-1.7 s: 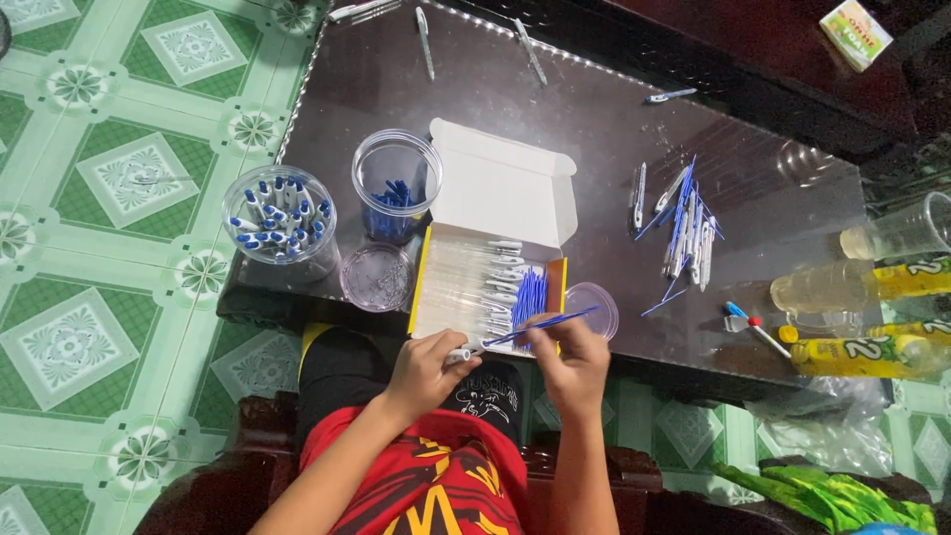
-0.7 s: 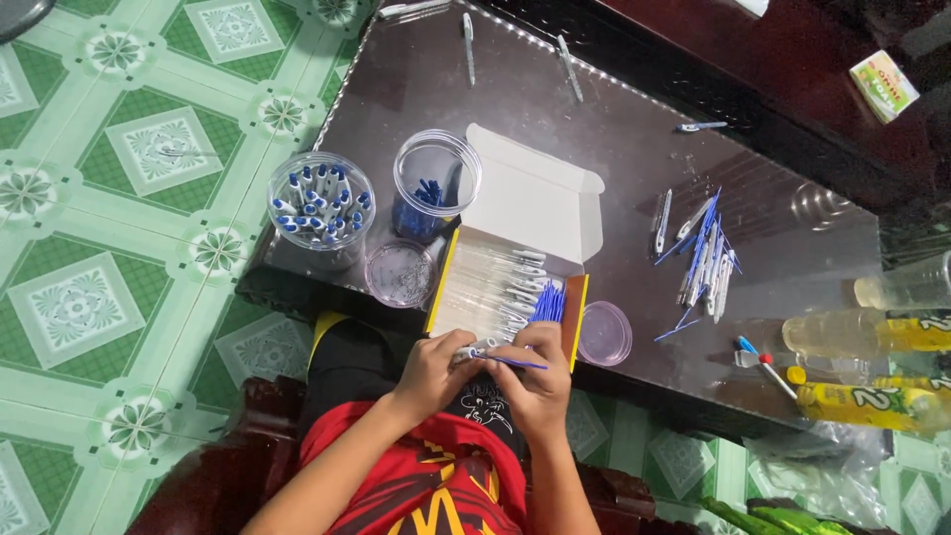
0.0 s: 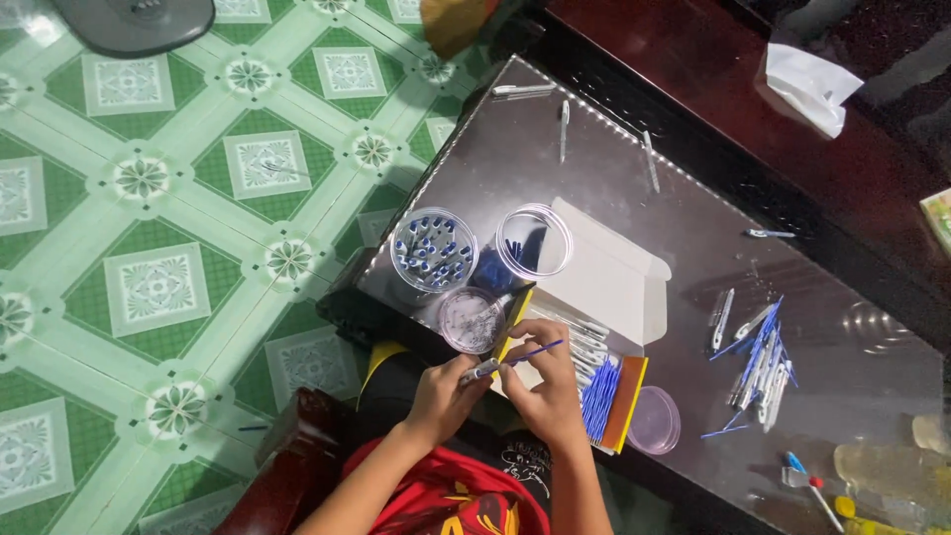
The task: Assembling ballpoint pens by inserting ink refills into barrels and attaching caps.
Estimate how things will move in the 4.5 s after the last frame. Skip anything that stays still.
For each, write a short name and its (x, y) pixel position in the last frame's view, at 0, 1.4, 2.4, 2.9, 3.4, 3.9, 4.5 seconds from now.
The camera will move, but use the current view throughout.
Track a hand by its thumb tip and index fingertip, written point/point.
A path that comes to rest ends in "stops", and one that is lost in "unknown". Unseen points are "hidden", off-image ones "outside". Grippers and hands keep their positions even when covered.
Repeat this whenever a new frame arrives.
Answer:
white and clear pen barrel: (481, 369) (487, 375) (488, 369) (493, 362) (556, 384) (569, 405) (568, 422)
white and clear pen barrel: (470, 376) (474, 381) (475, 376) (481, 368) (537, 387) (552, 406) (555, 426)
blue pen plunger cap: hidden hidden (542, 257) (563, 278) (609, 383) (613, 404) (617, 422)
blue pen plunger cap: hidden hidden hidden (581, 251) (643, 365) (656, 394) (650, 417)
left hand: (487, 379)/(482, 374) (491, 385)/(487, 375) (493, 382)/(487, 373) (499, 373)/(495, 370) (558, 399)/(552, 384) (577, 417)/(567, 406) (581, 440)/(572, 418)
right hand: (504, 362)/(507, 365) (517, 247)/(505, 249) (540, 234)/(530, 238) (580, 260)/(572, 255) (635, 370)/(632, 354) (649, 396)/(649, 382) (630, 410)/(636, 404)

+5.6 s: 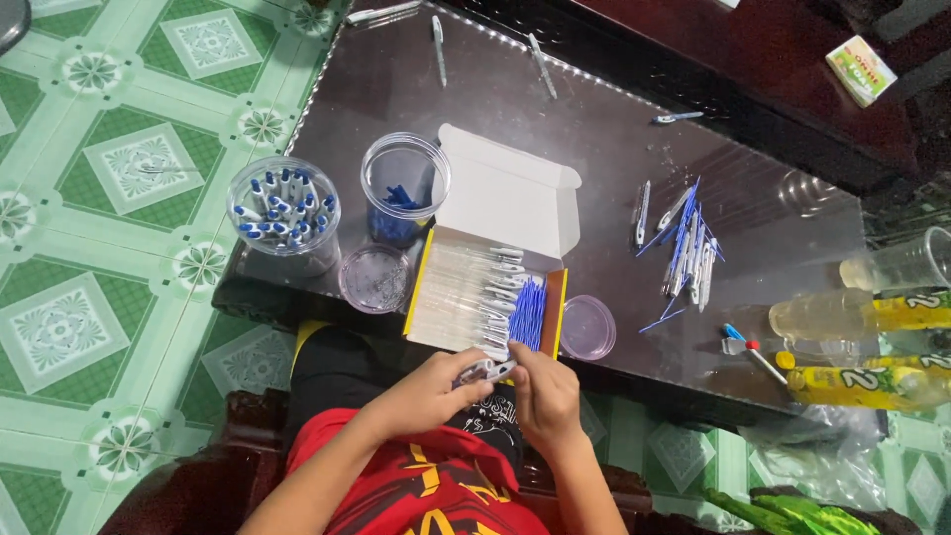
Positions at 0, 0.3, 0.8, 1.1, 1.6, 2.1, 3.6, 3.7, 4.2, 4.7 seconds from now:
white and clear pen barrel: (487, 373) (491, 368) (485, 363) (491, 363) (488, 365) (495, 362) (542, 274) (539, 282) (507, 311) (497, 331)
white and clear pen barrel: (473, 373) (476, 369) (469, 364) (473, 365) (474, 366) (469, 354) (525, 280) (523, 291) (502, 328) (487, 349)
blue pen plunger cap: (513, 364) (516, 359) (518, 354) (524, 355) (522, 356) (525, 347) (576, 251) (575, 263) (562, 297) (549, 320)
blue pen plunger cap: hidden hidden hidden hidden hidden hidden hidden hidden (574, 323) (562, 349)
left hand: (492, 386)/(492, 382) (491, 383)/(497, 367) (482, 372)/(493, 362) (485, 376)/(496, 363) (484, 373)/(494, 365) (493, 372)/(494, 371) (552, 285)/(553, 278) (543, 298)/(551, 278) (509, 338)/(516, 299) (484, 348)/(494, 329)
right hand: (518, 372)/(512, 345) (526, 358)/(505, 351) (519, 351)/(519, 344) (531, 346)/(527, 348) (532, 342)/(528, 355) (564, 345)/(541, 349) (690, 247)/(695, 245) (663, 268)/(662, 270) (600, 332)/(615, 324) (594, 354)/(591, 351)

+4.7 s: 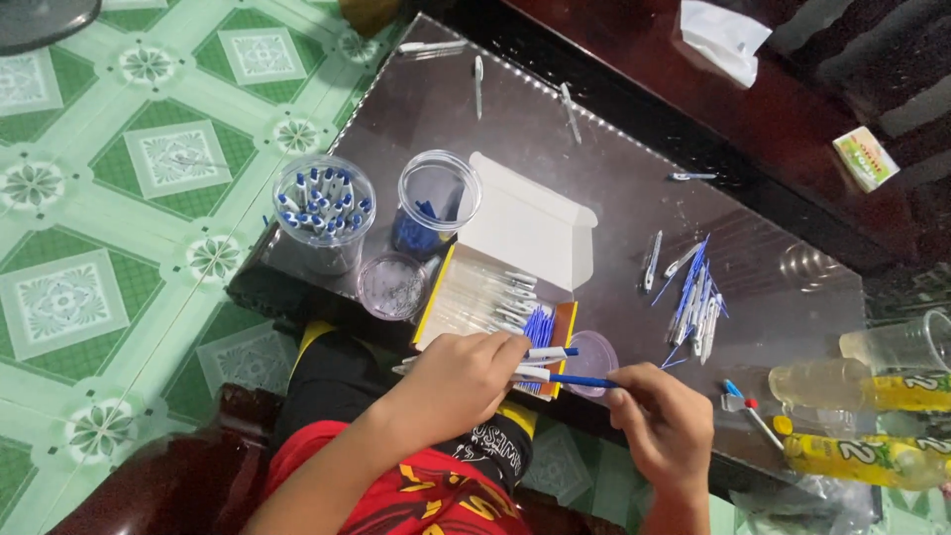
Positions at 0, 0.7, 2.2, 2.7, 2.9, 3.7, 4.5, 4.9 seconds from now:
white and clear pen barrel: (520, 357) (520, 370) (487, 365) (466, 357) (458, 355) (456, 369) (455, 363) (478, 344)
white and clear pen barrel: (508, 373) (506, 385) (585, 380) (568, 404) (564, 408) (559, 403) (565, 394) (560, 389)
blue pen plunger cap: (571, 352) (572, 364) (509, 312) (498, 317) (493, 319) (478, 325) (482, 324) (493, 331)
blue pen plunger cap: (582, 380) (579, 389) (654, 365) (634, 369) (627, 370) (603, 375) (612, 370) (617, 368)
left hand: (505, 372)/(518, 354) (503, 371)/(512, 367) (500, 320)/(526, 348) (478, 307)/(473, 340) (458, 287)/(466, 329) (478, 315)/(494, 325) (490, 330)/(500, 329) (502, 339)/(514, 335)
right hand: (614, 388)/(610, 387) (597, 397)/(602, 386) (639, 377)/(623, 368) (633, 372)/(593, 409) (627, 377)/(598, 408) (606, 376)/(597, 373) (626, 374)/(614, 369) (626, 365)/(609, 362)

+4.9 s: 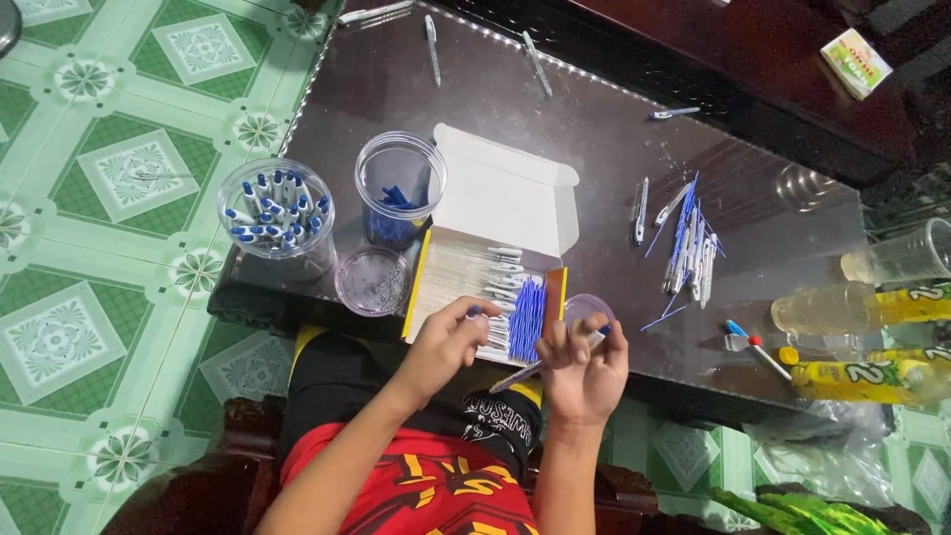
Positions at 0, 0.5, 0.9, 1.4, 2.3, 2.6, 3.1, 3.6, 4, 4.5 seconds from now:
white and clear pen barrel: (461, 327) (492, 372) (469, 365) (461, 358) (299, 284) (179, 158) hidden hidden hidden hidden
white and clear pen barrel: (550, 360) (563, 352) (555, 371) (548, 365) (489, 206) (311, 146) hidden hidden hidden hidden
blue pen plunger cap: (474, 312) (475, 339) (476, 363) (467, 353) (310, 268) hidden hidden hidden hidden hidden
blue pen plunger cap: (605, 330) (602, 325) (610, 362) (602, 358) (536, 181) hidden hidden hidden hidden hidden
left hand: (483, 319)/(497, 312) (518, 378)/(518, 395) (502, 383)/(500, 388) (493, 369)/(491, 384) (340, 261)/(360, 270) (95, 91)/(191, 118) (289, 202)/(274, 168) (358, 186)/(299, 142) (488, 319)/(511, 278) (478, 291)/(489, 271)
right hand: (614, 325)/(595, 326) (606, 323)/(600, 321) (624, 359)/(613, 365) (614, 356)/(603, 359) (496, 212)/(488, 206) (308, 135)/(320, 131) (341, 209)/(337, 202) (592, 315)/(595, 315) (543, 322)/(551, 313) (584, 353)/(592, 349)

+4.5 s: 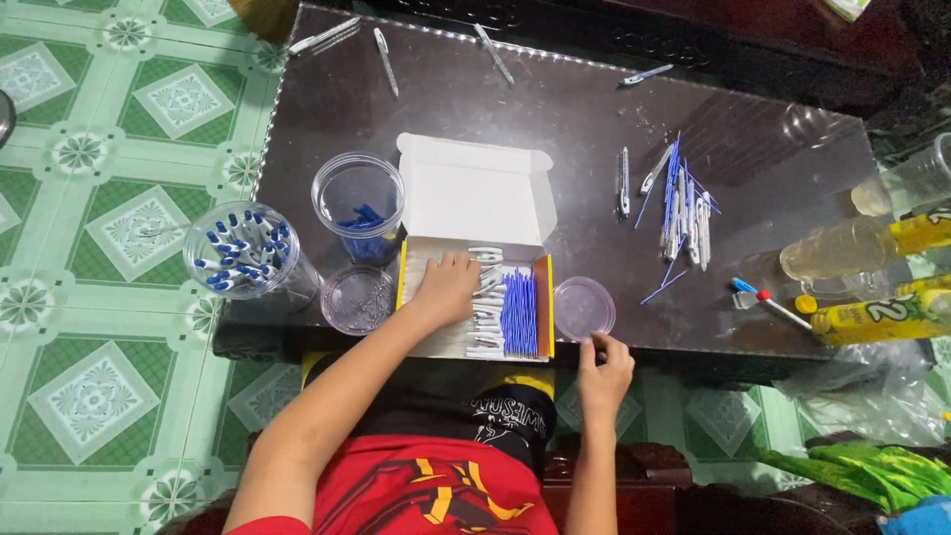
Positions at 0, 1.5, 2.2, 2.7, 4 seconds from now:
bunch of empty white pen barrels: hidden (480, 272) (480, 309) (332, 387) (319, 322)
small bunch of blue ink refills: hidden (523, 307) (569, 281) (542, 290) hidden
left hand: (467, 296)/(475, 273) (471, 278)/(486, 265) (477, 317)/(488, 295) (340, 364)/(332, 358) (333, 327)/(331, 329)
right hand: (583, 340)/(591, 335) (526, 323)/(533, 321) (543, 298)/(538, 300) (549, 307)/(557, 309) (350, 318)/(343, 292)

